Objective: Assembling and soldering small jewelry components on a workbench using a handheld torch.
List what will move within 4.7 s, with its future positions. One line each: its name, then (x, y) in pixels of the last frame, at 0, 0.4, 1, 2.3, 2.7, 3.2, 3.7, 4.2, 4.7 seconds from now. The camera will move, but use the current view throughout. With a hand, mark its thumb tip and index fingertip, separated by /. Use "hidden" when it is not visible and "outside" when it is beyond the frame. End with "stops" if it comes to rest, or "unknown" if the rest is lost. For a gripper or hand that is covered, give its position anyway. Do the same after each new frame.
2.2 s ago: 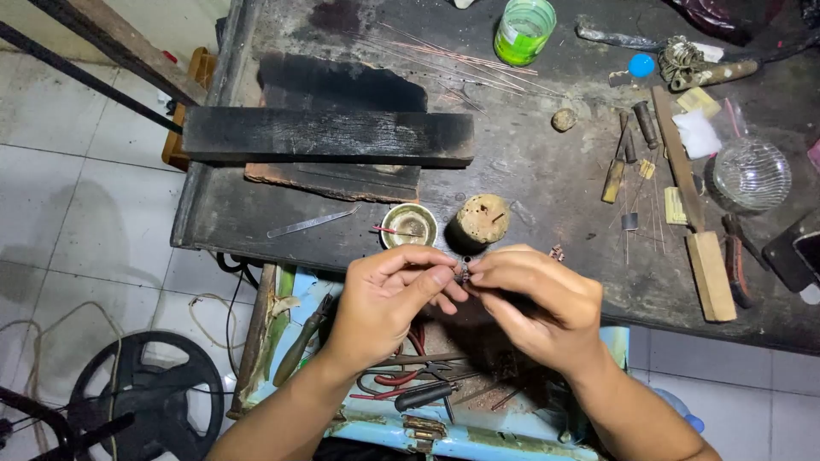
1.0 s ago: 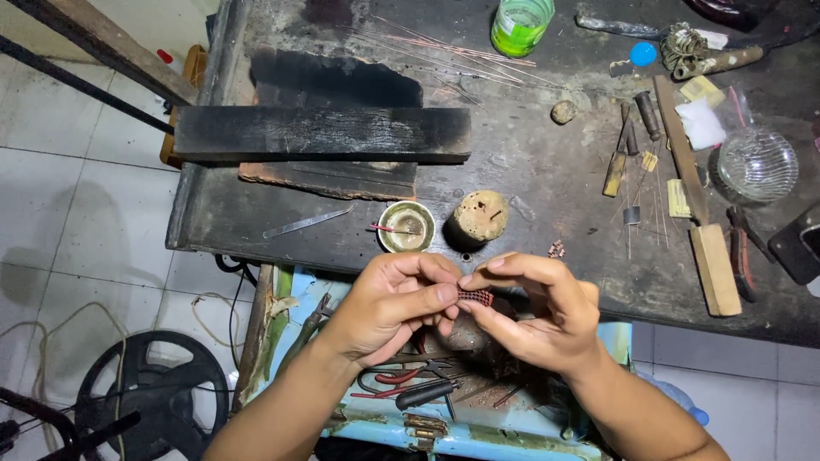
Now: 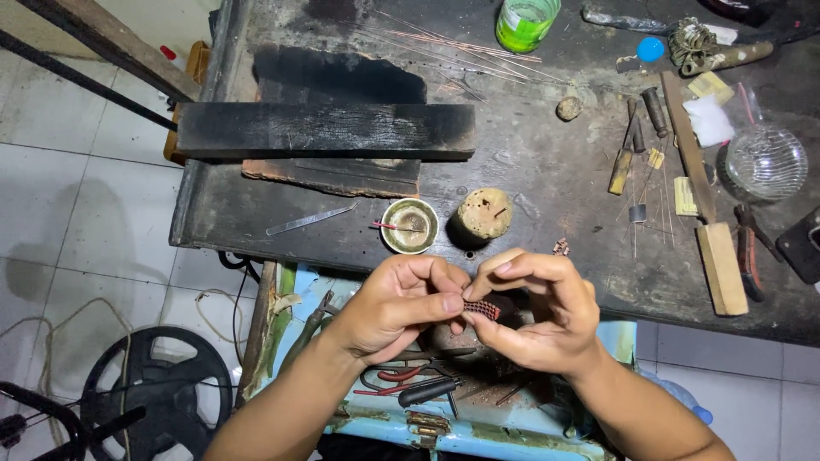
small beaded copper jewelry piece: (479, 309) (480, 317) (476, 326) (433, 279) (419, 271) (439, 282) (462, 300) (464, 311) (470, 303)
left hand: (462, 305)/(459, 301) (468, 313)/(476, 306) (458, 323)/(455, 319) (413, 282)/(422, 275) (402, 277)/(397, 278) (417, 285)/(417, 285) (450, 306)/(443, 304) (459, 318)/(442, 318) (455, 312)/(440, 316)
right hand: (460, 311)/(497, 276) (465, 322)/(508, 287) (466, 329)/(510, 294) (550, 275)/(580, 256) (464, 301)/(467, 277) (510, 294)/(503, 292) (491, 319)/(497, 318) (492, 321)/(479, 320) (508, 312)/(491, 313)

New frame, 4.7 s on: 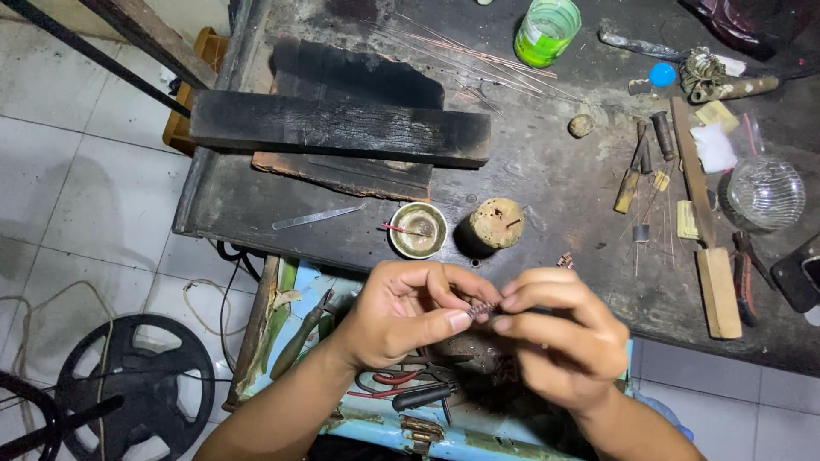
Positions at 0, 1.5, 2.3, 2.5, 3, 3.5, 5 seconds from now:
small beaded copper jewelry piece: (480, 310) (472, 286) (484, 303) (485, 301) (486, 299) (484, 301) (484, 309)
left hand: (465, 319)/(450, 321) (456, 296)/(454, 292) (475, 307)/(462, 312) (474, 305)/(459, 309) (475, 304)/(465, 308) (476, 313)/(460, 319) (470, 325)/(467, 323)
right hand: (518, 322)/(501, 321) (533, 269)/(522, 276) (497, 311)/(517, 288) (496, 309)/(516, 287) (495, 306)/(513, 289) (501, 310)/(503, 303) (501, 318)/(501, 308)

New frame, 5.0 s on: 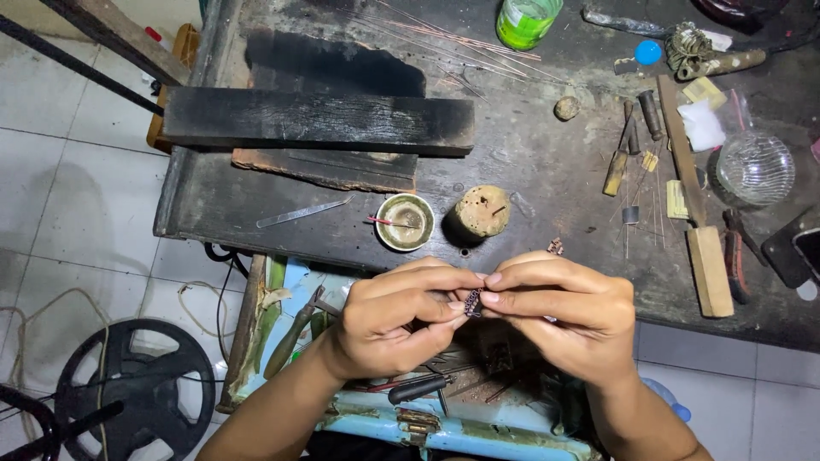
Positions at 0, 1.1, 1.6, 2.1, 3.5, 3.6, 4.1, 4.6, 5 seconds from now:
small beaded copper jewelry piece: (471, 302) (466, 301) (457, 288) (426, 256) (433, 255) (432, 257) (435, 271) (448, 280) (452, 280)
left hand: (457, 319)/(454, 318) (456, 315)/(447, 319) (444, 305)/(431, 312) (412, 272)/(405, 270) (412, 268)/(411, 273) (414, 268)/(413, 273) (428, 276)/(419, 284) (441, 286)/(441, 286) (445, 286)/(440, 289)
right hand: (489, 311)/(489, 300) (483, 310)/(483, 300) (489, 290)/(494, 278) (461, 292)/(459, 289) (507, 263)/(497, 260) (486, 281)/(476, 272) (464, 287)/(479, 271) (475, 293)/(494, 265) (474, 297)/(487, 264)

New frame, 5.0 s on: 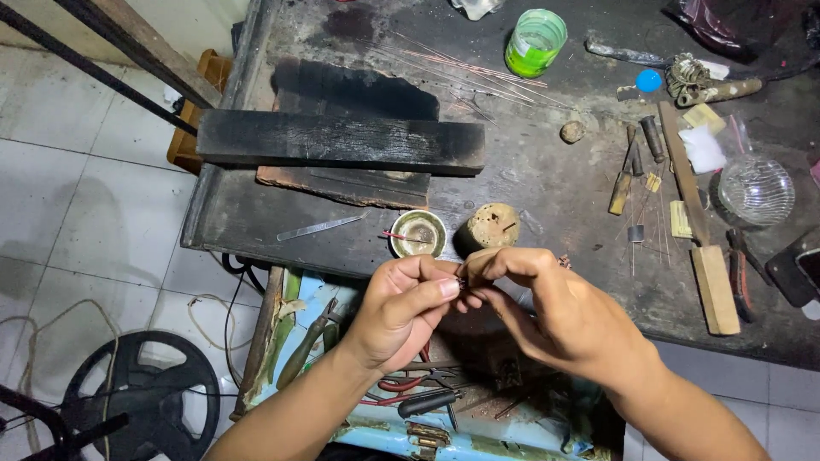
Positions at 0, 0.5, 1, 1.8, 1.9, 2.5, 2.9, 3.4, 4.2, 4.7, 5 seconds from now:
small beaded copper jewelry piece: (463, 284) (460, 279) (462, 276) (462, 276) (462, 276) (462, 274) (460, 271) (459, 268) stops
left hand: (456, 290)/(451, 293) (454, 286)/(449, 289) (454, 282)/(450, 285) (456, 281)/(453, 286) (454, 281)/(449, 288) (455, 279)/(448, 285) (451, 276)/(445, 285) (450, 274)/(446, 280) (450, 270)/(451, 274) stops
right hand: (484, 301)/(497, 268) (485, 296)/(499, 256) (482, 288)/(496, 250) (487, 285)/(504, 252) (486, 285)/(502, 252) (486, 280)/(500, 252) (472, 284)/(506, 263) (474, 273)/(471, 277) (470, 271)/(466, 277) stops

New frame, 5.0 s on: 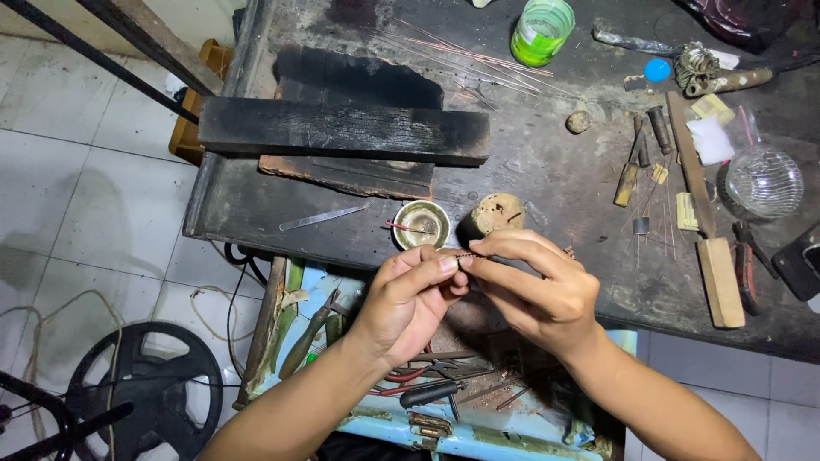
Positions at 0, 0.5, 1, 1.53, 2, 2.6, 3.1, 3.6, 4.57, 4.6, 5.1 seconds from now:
small beaded copper jewelry piece: (463, 256) (463, 256) (464, 256) (470, 278) (492, 257) (499, 267) (494, 272) (496, 281) (495, 285) stops
left hand: (453, 263)/(451, 268) (451, 263)/(447, 268) (452, 263)/(445, 270) (462, 286)/(455, 281) (476, 258)/(485, 251) (480, 262)/(494, 259) (475, 270)/(489, 262) (476, 284)/(485, 274) (468, 294)/(482, 281) (469, 293)/(482, 282) (469, 303)/(482, 288)
right hand: (478, 266)/(467, 268) (476, 264)/(466, 268) (477, 265)/(466, 269) (484, 280)/(489, 268) (506, 264)/(515, 259) (511, 281)/(514, 269) (500, 278)/(508, 268) (506, 287)/(509, 282) (512, 297)/(508, 284) (512, 297)/(508, 284) (512, 307)/(512, 295)

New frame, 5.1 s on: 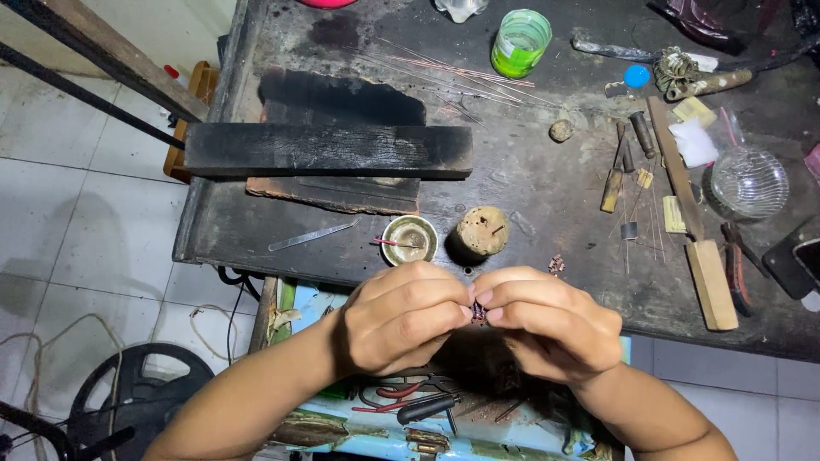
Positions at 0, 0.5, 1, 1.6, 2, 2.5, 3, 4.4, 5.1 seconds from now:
small beaded copper jewelry piece: (478, 311) (477, 310) (477, 309) (483, 304) (483, 304) (482, 303) (485, 303) (484, 296) (478, 284)
left hand: (451, 327)/(464, 311) (453, 323)/(464, 309) (450, 321)/(464, 307) (464, 326)/(480, 308) (462, 315)/(466, 297) (469, 315)/(472, 290) (466, 311)/(473, 294) (466, 305)/(471, 287) (461, 288)/(464, 276)
right hand: (496, 327)/(497, 315) (499, 327)/(495, 310) (499, 325)/(497, 312) (485, 309)/(495, 306) (498, 322)/(509, 307) (493, 314)/(504, 300) (497, 315)/(507, 298) (497, 298)/(499, 288) (483, 287)/(487, 280)

